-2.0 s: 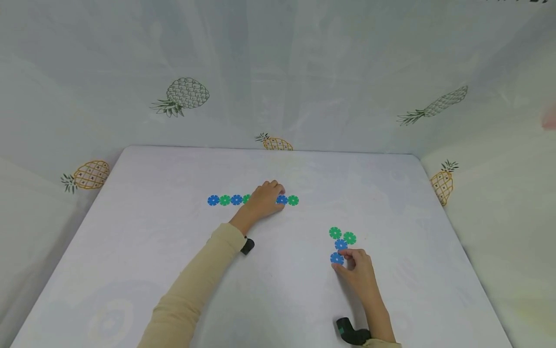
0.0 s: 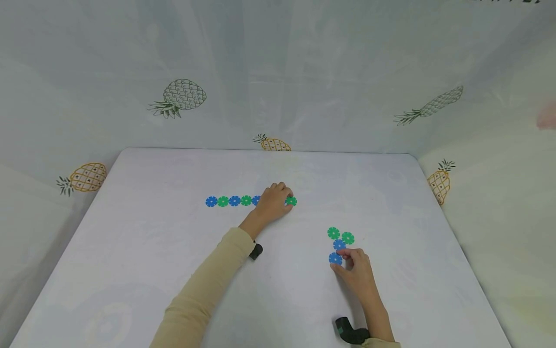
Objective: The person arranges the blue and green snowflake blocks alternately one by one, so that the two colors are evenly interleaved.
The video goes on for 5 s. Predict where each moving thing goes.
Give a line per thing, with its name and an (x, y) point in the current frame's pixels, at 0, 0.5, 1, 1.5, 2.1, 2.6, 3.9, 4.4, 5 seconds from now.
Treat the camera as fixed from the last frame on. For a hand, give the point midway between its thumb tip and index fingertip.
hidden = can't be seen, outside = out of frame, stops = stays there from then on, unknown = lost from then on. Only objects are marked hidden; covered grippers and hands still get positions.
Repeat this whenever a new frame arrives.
blue snowflake block: (335, 258) (335, 258) (336, 258) (331, 252) (322, 220) (313, 207) (303, 201) stops
right hand: (339, 264) (338, 264) (339, 263) (335, 255) (326, 220) (318, 207) (307, 200) stops

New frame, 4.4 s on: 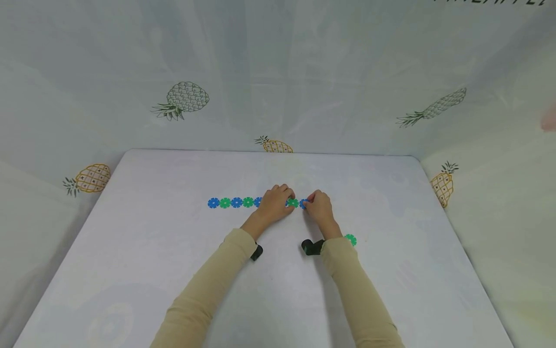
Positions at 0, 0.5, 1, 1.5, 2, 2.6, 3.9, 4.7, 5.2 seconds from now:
right hand: (309, 203) (309, 201) (308, 206) (308, 205) (308, 205) (310, 203) (358, 235) (361, 243) (358, 243)

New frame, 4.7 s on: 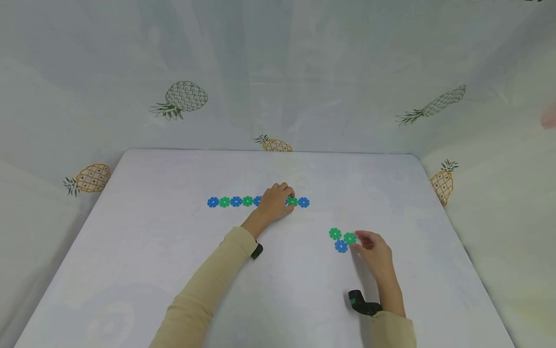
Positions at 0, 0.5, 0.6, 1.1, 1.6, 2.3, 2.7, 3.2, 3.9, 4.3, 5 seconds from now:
right hand: (361, 242) (357, 242) (357, 242) (355, 241) (355, 242) (355, 242) (355, 241) (355, 241) (355, 242) (355, 241) (355, 232)

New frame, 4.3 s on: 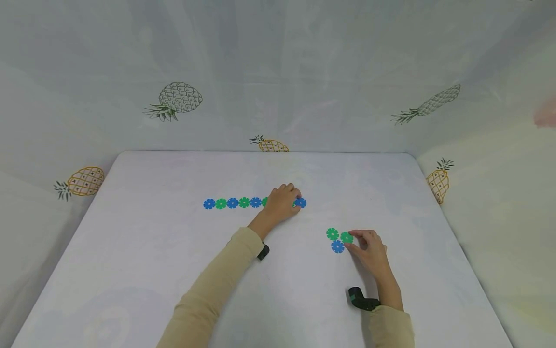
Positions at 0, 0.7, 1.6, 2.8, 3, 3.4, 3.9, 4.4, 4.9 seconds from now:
green snowflake block: (347, 238) (346, 228) (321, 208) (313, 202) stops
right hand: (353, 241) (352, 232) (325, 211) (315, 206) stops

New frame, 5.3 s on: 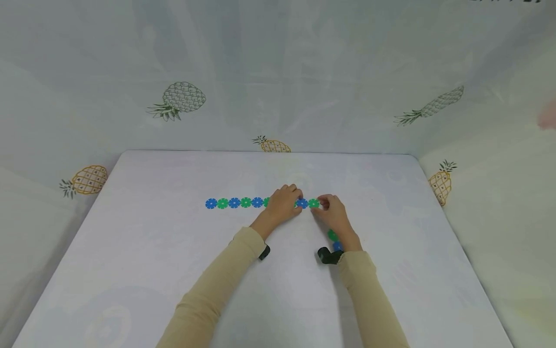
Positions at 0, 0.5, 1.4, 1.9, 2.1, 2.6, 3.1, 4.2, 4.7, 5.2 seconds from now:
right hand: (318, 205) (325, 207) (346, 230) (349, 243) (349, 245) (345, 249) stops

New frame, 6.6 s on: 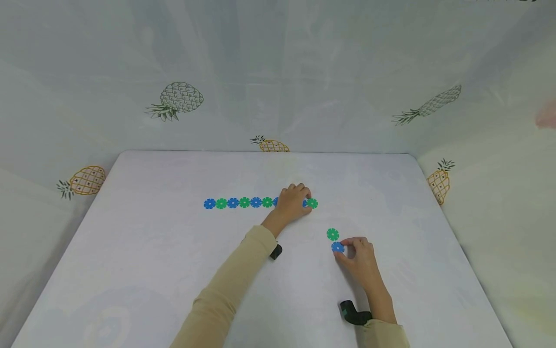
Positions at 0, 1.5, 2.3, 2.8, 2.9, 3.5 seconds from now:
blue snowflake block: (338, 247) (337, 248) (339, 246) (346, 230) (344, 225) (330, 206)
right hand: (343, 253) (343, 252) (346, 250) (354, 232) (353, 227) (337, 207)

